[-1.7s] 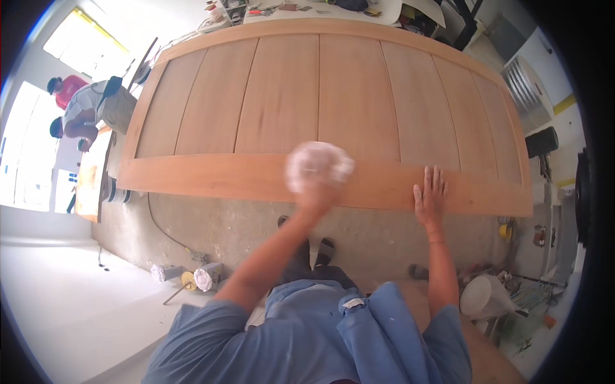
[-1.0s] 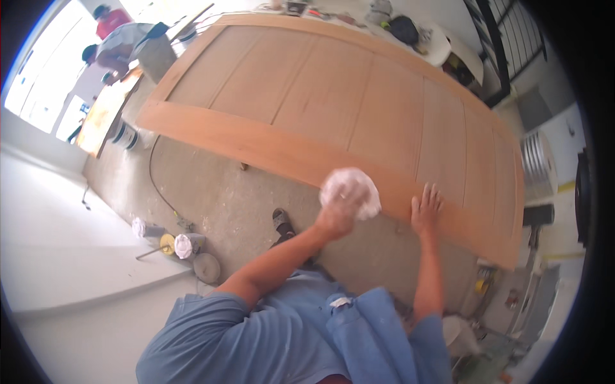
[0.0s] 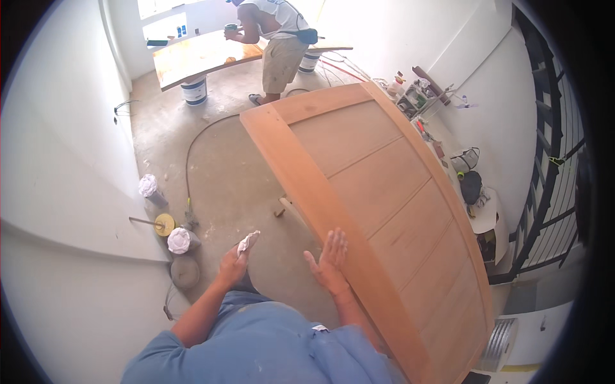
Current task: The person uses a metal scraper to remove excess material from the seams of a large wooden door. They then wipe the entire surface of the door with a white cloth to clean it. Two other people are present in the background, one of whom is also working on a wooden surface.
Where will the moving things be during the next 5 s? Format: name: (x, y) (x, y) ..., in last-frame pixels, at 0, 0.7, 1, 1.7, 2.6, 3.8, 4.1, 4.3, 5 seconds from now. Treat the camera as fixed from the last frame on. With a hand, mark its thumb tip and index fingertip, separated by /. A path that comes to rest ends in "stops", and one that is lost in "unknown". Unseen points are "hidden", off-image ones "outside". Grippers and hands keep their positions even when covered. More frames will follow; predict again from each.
round white cloth pad: (248, 243) (295, 185) (362, 250) (368, 292) (372, 285) (320, 199) (291, 163) (277, 151) (290, 148)
left hand: (248, 249)/(246, 246) (267, 164)/(271, 161) (251, 210)/(251, 206) (214, 267)/(212, 266) (212, 297)/(208, 296) (196, 272)/(191, 280) (186, 252)/(185, 259) (176, 237)/(176, 246) (193, 217)/(193, 227)
right hand: (307, 254)/(334, 232) (280, 188)/(290, 168) (347, 249)/(360, 240) (361, 297)/(383, 290) (363, 287)/(370, 273) (325, 194)/(331, 188) (298, 161)/(301, 153) (283, 145)/(285, 137) (291, 133)/(300, 133)

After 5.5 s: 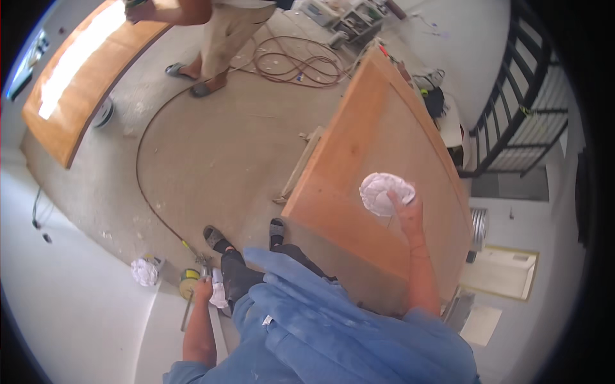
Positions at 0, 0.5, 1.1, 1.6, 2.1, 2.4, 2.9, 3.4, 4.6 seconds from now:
round white cloth pad: (386, 194) (369, 195) (372, 158) (383, 130) (381, 116) (373, 120) (384, 107) (400, 131) (378, 176)
left hand: (210, 276)/(208, 280) (200, 274)/(201, 277) (232, 293)/(229, 297) (233, 279)/(229, 282) (233, 284)/(230, 288) (236, 283)/(232, 288) (230, 282)/(228, 286) (233, 283)/(229, 286) (240, 276)/(237, 280)
right hand: (384, 193)/(391, 188) (358, 208)/(357, 191) (360, 164)/(361, 148) (368, 130)/(373, 118) (367, 115)/(375, 100) (364, 110)/(374, 99) (374, 103)/(381, 93) (389, 123)/(398, 118) (367, 185)/(364, 172)

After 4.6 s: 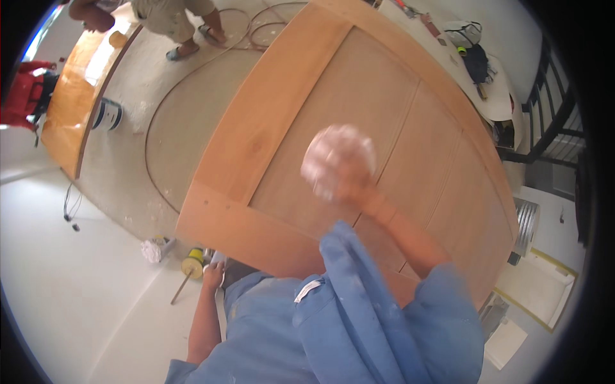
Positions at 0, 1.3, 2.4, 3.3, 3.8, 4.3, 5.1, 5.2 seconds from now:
round white cloth pad: (338, 162) (351, 201) (373, 211) (395, 136) (402, 155) (428, 148) (383, 217) (383, 220)
left hand: (220, 260)/(222, 262) (210, 255)/(209, 257) (324, 199)/(336, 165) (341, 132)/(332, 97) (348, 133)/(341, 98) (351, 133)/(345, 98) (354, 131)/(348, 96) (357, 133)/(352, 98)
right hand: (320, 176)/(312, 158) (335, 216)/(326, 200) (352, 225)/(351, 205) (382, 127)/(390, 110) (385, 150)/(396, 132) (416, 140)/(428, 128) (368, 221)/(370, 203) (370, 222)/(370, 206)

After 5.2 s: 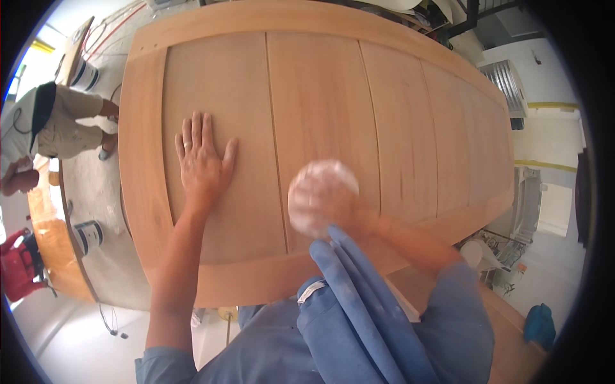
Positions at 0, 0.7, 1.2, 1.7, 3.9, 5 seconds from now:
round white cloth pad: (323, 197) (296, 166) (294, 218) (330, 219) (315, 116) (382, 137)
left hand: (231, 141)/(204, 116) (272, 156)/(257, 122) (301, 235)/(319, 218) (325, 241)/(344, 233) (336, 118)/(325, 87) (391, 150)/(394, 120)
right hand: (311, 206)/(298, 193) (276, 180)/(274, 147) (415, 282)/(423, 270) (368, 312)/(375, 308) (534, 256)/(539, 237) (452, 177)/(462, 166)

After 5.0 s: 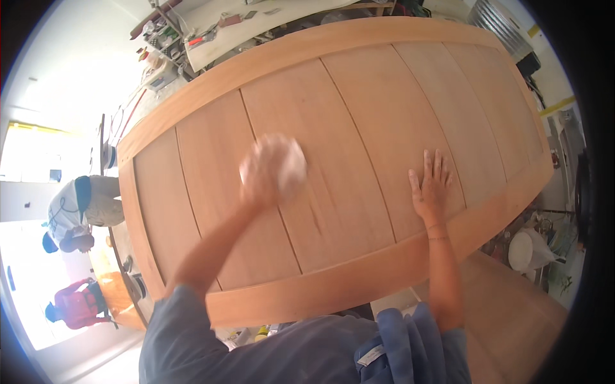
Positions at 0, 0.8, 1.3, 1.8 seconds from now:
round white cloth pad: (273, 167) (288, 150) (295, 137) (310, 219)
left hand: (292, 174)/(283, 143) (309, 172)/(302, 141) (320, 161)/(318, 133) (318, 242)/(330, 220)
right hand: (412, 171)/(429, 152) (407, 176)/(424, 156) (399, 172)/(416, 151) (389, 166)/(409, 146)

